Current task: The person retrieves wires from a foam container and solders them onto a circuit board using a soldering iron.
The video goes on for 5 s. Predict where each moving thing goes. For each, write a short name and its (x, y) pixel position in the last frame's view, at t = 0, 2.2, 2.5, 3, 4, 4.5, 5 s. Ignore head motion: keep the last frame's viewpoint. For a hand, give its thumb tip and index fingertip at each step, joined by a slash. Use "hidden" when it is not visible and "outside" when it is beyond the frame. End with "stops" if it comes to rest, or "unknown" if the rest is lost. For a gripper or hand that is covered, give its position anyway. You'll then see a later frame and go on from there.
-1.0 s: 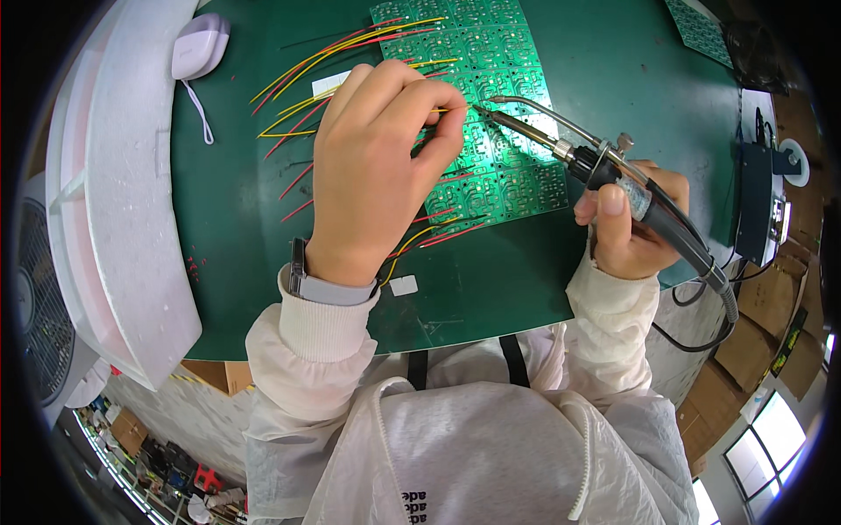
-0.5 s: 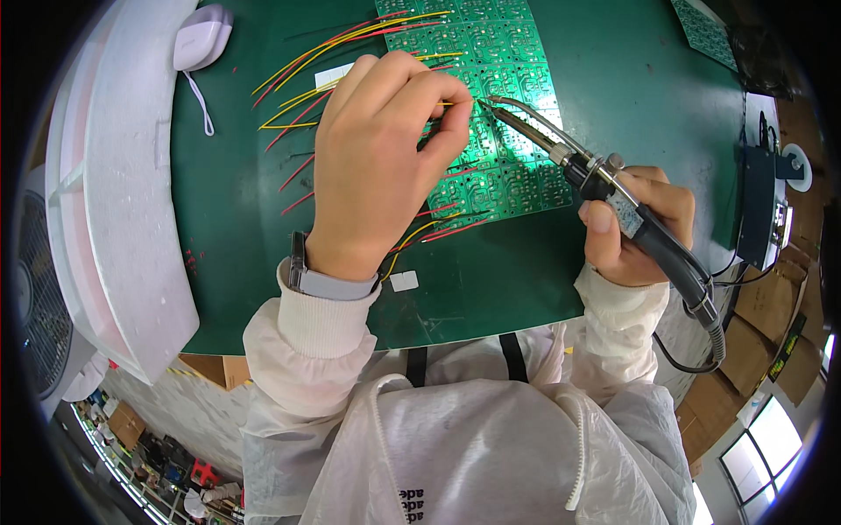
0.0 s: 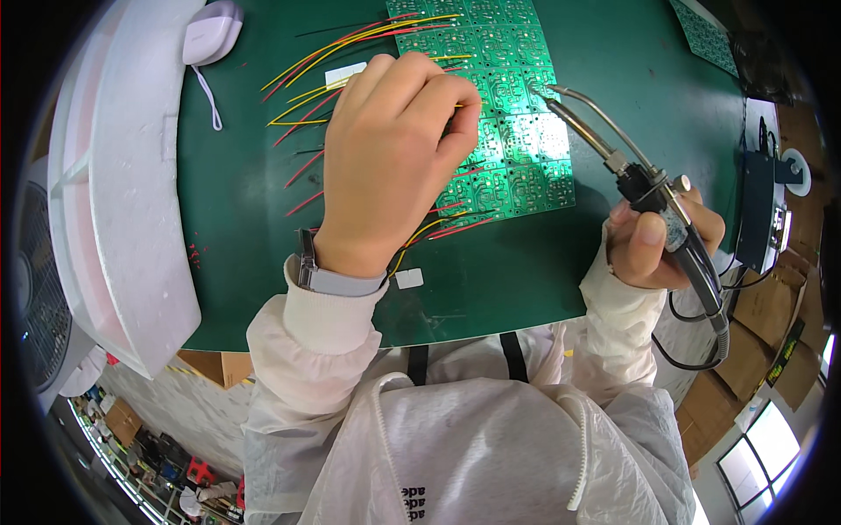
soldering iron with solder feed tube: (648, 192) (613, 183) (638, 150) (577, 97) (639, 181) (629, 184) (627, 189)
yellow wire: (459, 106) hidden hidden (387, 98) stops
yellow wire: hidden hidden hidden hidden (77, 116) (455, 131) (422, 154)
left hand: (453, 109)/(459, 106) (454, 106)/(457, 101) (423, 119)/(426, 101) (70, 124)/(71, 114) (73, 98)/(73, 99) (431, 146)/(439, 128) (451, 140)/(451, 135)
right hand: (627, 218)/(670, 194) (602, 196)/(639, 180) (625, 172)/(661, 165) (553, 114)/(597, 98) (623, 199)/(660, 193) (618, 194)/(643, 188) (622, 200)/(641, 194)

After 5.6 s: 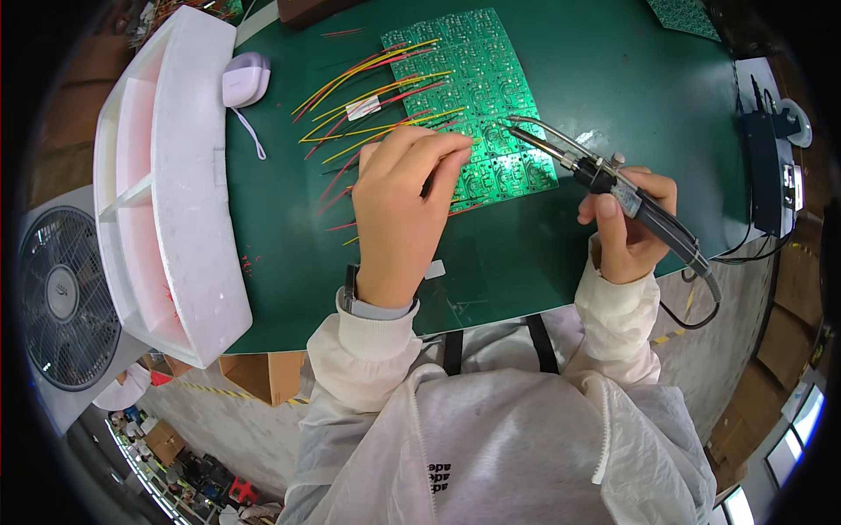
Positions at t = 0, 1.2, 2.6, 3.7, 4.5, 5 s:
soldering iron with solder feed tube: (605, 182) (597, 192) (589, 198) stops
right hand: (599, 194)/(627, 175) (596, 197)/(623, 194) (582, 212)/(613, 184) (573, 227)/(611, 190) (572, 221)/(607, 191) (579, 221)/(619, 187)

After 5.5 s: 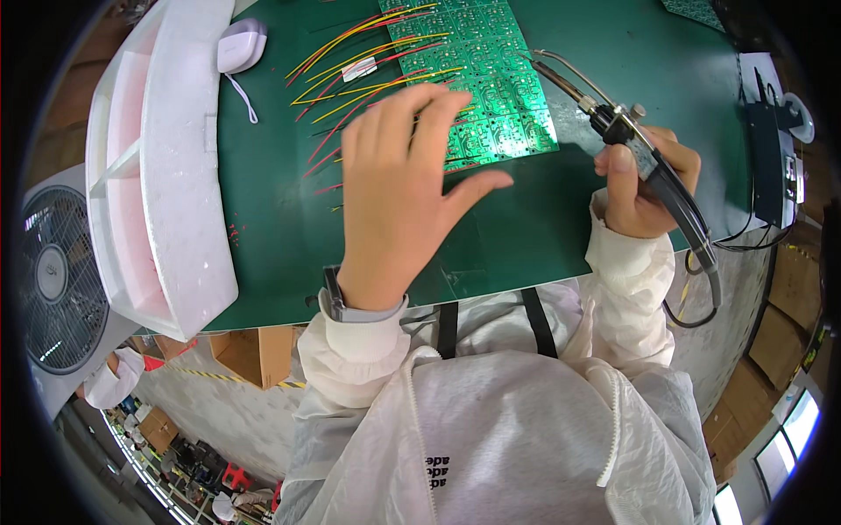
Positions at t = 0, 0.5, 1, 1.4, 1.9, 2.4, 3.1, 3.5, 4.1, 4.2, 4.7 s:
soldering iron with solder feed tube: (619, 130) (633, 121) (629, 110) (636, 119) (625, 113) (618, 116) (616, 110) (634, 120) (616, 137) (613, 149) (609, 166)
yellow wire: (432, 109) (411, 97) stops
left hand: (478, 151)/(464, 106) (288, 131)/(247, 73) (117, 123)/(118, 115) (119, 125)/(123, 119) (109, 117)/(110, 114) (131, 115)/(132, 111) (80, 117)/(83, 113) (357, 189)/(365, 172) (449, 133)/(453, 126) (450, 132)/(458, 125) (459, 138)/(466, 128)
right hand: (614, 144)/(645, 136) (621, 133)/(650, 127) (619, 124)/(646, 115) (629, 131)/(656, 126) (618, 126)/(642, 120) (609, 127)/(630, 117) (608, 119)/(626, 111) (623, 130)/(643, 119) (601, 153)/(631, 135) (600, 162)/(630, 143) (613, 167)/(632, 164)

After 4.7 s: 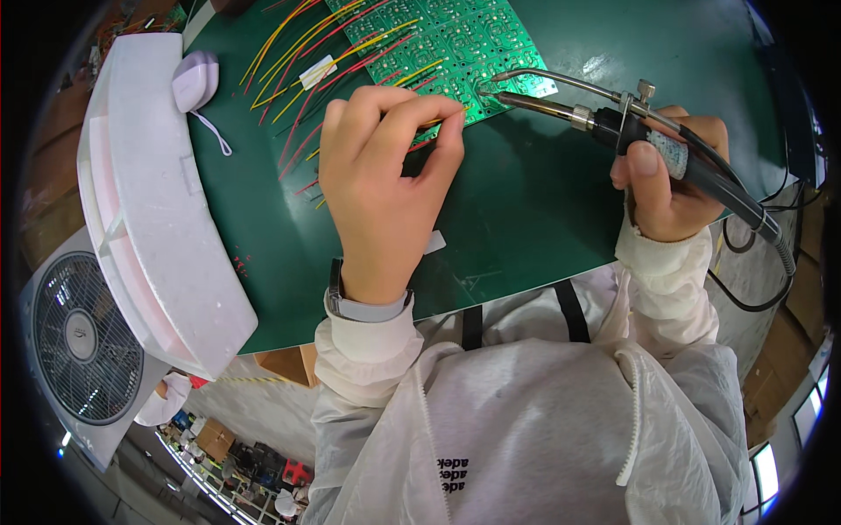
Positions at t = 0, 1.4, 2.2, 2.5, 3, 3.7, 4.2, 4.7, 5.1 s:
soldering iron with solder feed tube: (631, 134) (620, 144) (616, 158) (629, 157) (656, 98) (685, 89) (680, 70) (672, 70) (664, 81)
yellow wire: (431, 123) (422, 115) (425, 113) (427, 115) (427, 114) (360, 153) stops
left hand: (447, 122)/(448, 111) (445, 112)/(435, 105) (447, 113)/(437, 106) (448, 114)/(438, 107) (446, 114)/(440, 104) (444, 296)/(445, 290) (433, 293)/(422, 288) (437, 329)/(430, 325) (432, 325)/(429, 324)
right hand: (637, 137)/(658, 129) (622, 157)/(651, 137) (604, 187)/(646, 138) (613, 185)/(656, 143) (635, 129)/(678, 98) (662, 101)/(685, 87) (667, 79)/(682, 68) (655, 63)/(675, 59) (647, 75)/(669, 68)

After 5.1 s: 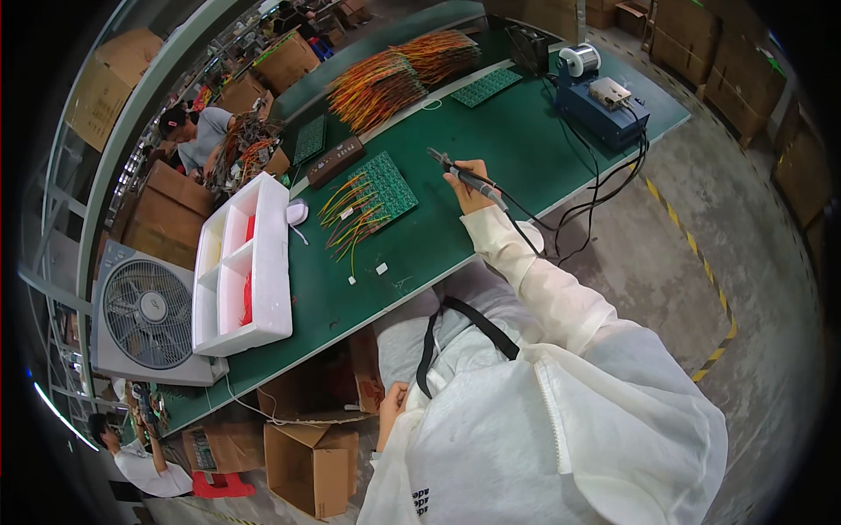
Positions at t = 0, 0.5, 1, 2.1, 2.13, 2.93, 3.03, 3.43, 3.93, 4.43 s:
soldering iron with solder feed tube: (459, 172) (457, 172) (461, 174) (476, 184) (476, 183) (474, 179) (474, 179) (465, 181) (466, 178) (419, 143)
green circuit board panel with wires: (381, 190) (381, 190) (381, 190) (381, 190) (381, 190) (381, 190) (381, 190) (381, 190) (393, 202) (400, 211)
red wire: hidden hidden hidden hidden hidden hidden (252, 226) (270, 173) (355, 174) (364, 187)
left hand: (411, 391)/(411, 393) (410, 388)/(410, 390) (416, 384)/(415, 390) (249, 221)/(249, 222) (255, 224)/(254, 225) (253, 226)/(252, 228) (250, 223)/(249, 225) (269, 170)/(273, 166) (362, 170)/(360, 172) (370, 186)/(370, 178)
right hand: (447, 174)/(460, 165) (446, 175)/(461, 166) (453, 178)/(466, 169) (472, 190)/(489, 182) (473, 189)/(490, 180) (468, 187)/(486, 179) (469, 188)/(486, 180) (462, 190)/(478, 179) (462, 187)/(479, 177) (417, 149)/(432, 139)

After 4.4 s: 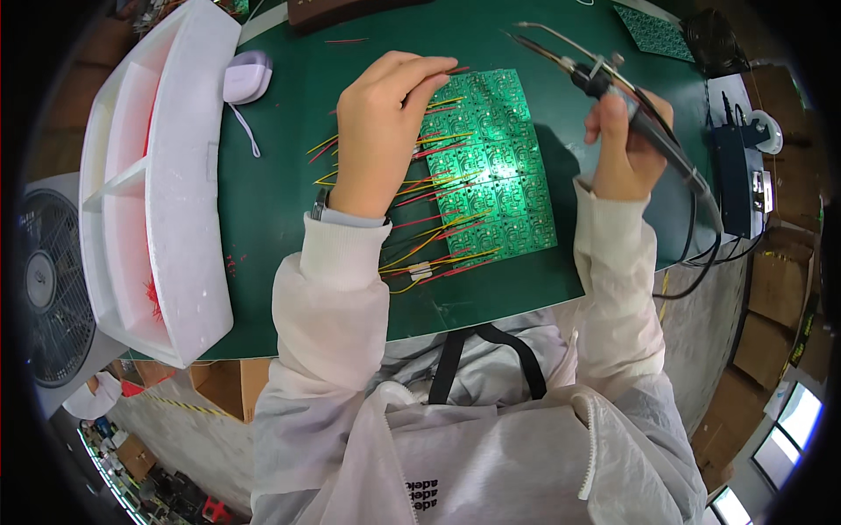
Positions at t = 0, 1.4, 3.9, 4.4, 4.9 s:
soldering iron with solder feed tube: (601, 85) (568, 124) (559, 128) stops
red wire: (427, 77) hidden (434, 93) hidden hidden
right hand: (602, 100)/(619, 93) (571, 122)/(591, 116) (547, 141)/(582, 121) stops

